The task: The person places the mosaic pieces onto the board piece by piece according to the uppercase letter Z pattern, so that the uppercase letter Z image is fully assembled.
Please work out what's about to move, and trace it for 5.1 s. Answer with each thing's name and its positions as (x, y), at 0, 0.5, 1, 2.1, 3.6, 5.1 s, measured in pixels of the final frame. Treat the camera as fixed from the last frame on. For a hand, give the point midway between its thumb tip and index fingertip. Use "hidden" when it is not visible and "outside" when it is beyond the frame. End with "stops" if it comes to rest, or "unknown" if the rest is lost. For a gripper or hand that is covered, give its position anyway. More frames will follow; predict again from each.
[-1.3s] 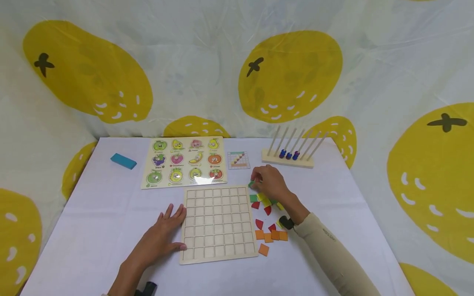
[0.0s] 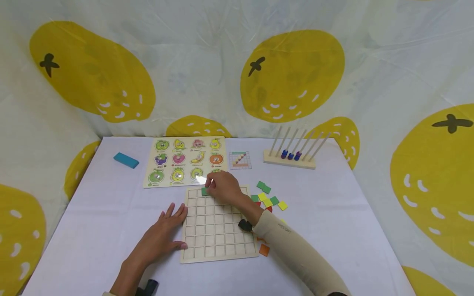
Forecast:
green square tile: hidden hidden hidden (255, 198) (216, 192) (210, 193)
right hand: (211, 191) (206, 192) (213, 192) (259, 200) (223, 191) (223, 190)

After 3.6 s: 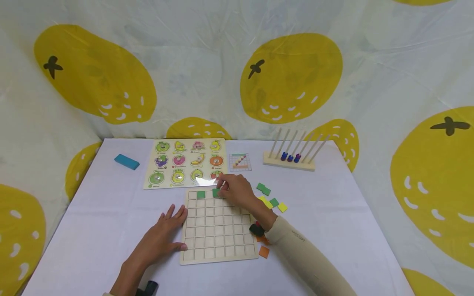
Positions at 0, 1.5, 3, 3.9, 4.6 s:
green square tile: (261, 187) (261, 187) (254, 187) (220, 194) (218, 193)
right hand: (223, 192) (223, 191) (257, 186) (227, 193) (225, 194)

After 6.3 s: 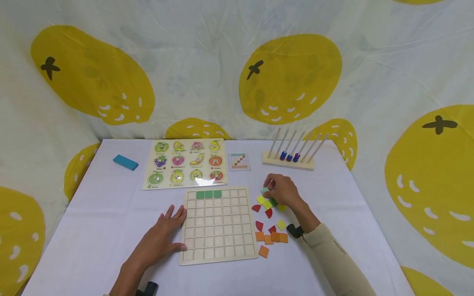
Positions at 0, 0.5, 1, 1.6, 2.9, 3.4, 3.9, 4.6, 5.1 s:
green square tile: (265, 191) (257, 188) (233, 191) (225, 193) stops
green square tile: (273, 202) (273, 202) (273, 202) (273, 202) (273, 201) (271, 198) (251, 191) (233, 193) (234, 193)
right hand: (269, 191) (260, 188) (239, 189) (232, 193) (277, 202) (277, 197) (257, 190) (240, 191) (246, 193)

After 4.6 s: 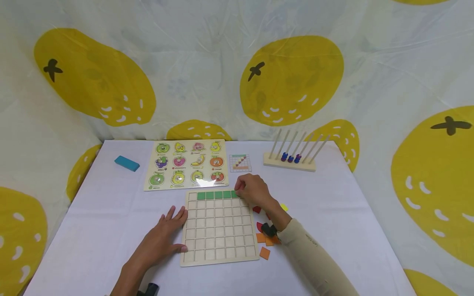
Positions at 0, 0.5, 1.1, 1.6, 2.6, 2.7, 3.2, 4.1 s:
red quarter-circle tile: (257, 210) (257, 210) (257, 208) (258, 207) (235, 202) stops
right hand: (241, 193) (246, 195) (261, 211) (261, 207) (241, 202) (242, 202) (242, 201) (268, 201)

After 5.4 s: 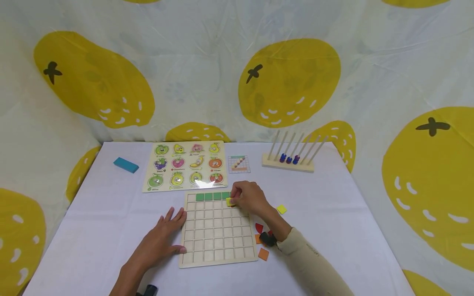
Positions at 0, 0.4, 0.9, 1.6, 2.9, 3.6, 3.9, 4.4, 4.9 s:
red quarter-circle tile: (268, 216) (268, 216) (268, 216) (268, 216) (267, 220) (247, 212) (234, 211) (225, 211) (225, 213)
right hand: (236, 202) (232, 203) (235, 204) (262, 201) (272, 222) (253, 213) (239, 211) (230, 211) (230, 213)

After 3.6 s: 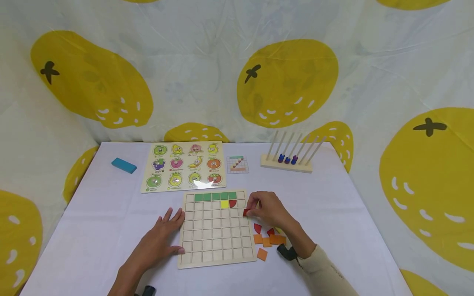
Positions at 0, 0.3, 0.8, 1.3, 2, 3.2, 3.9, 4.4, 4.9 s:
red quarter-circle tile: (246, 212) (233, 211) (224, 212) stops
yellow square tile: (264, 208) (264, 208) (264, 208) (264, 208) hidden (247, 205) (219, 210) stops
right hand: (252, 213) (238, 212) (229, 211) (229, 214) (256, 203) (251, 204) (225, 210) (222, 214) (227, 216)

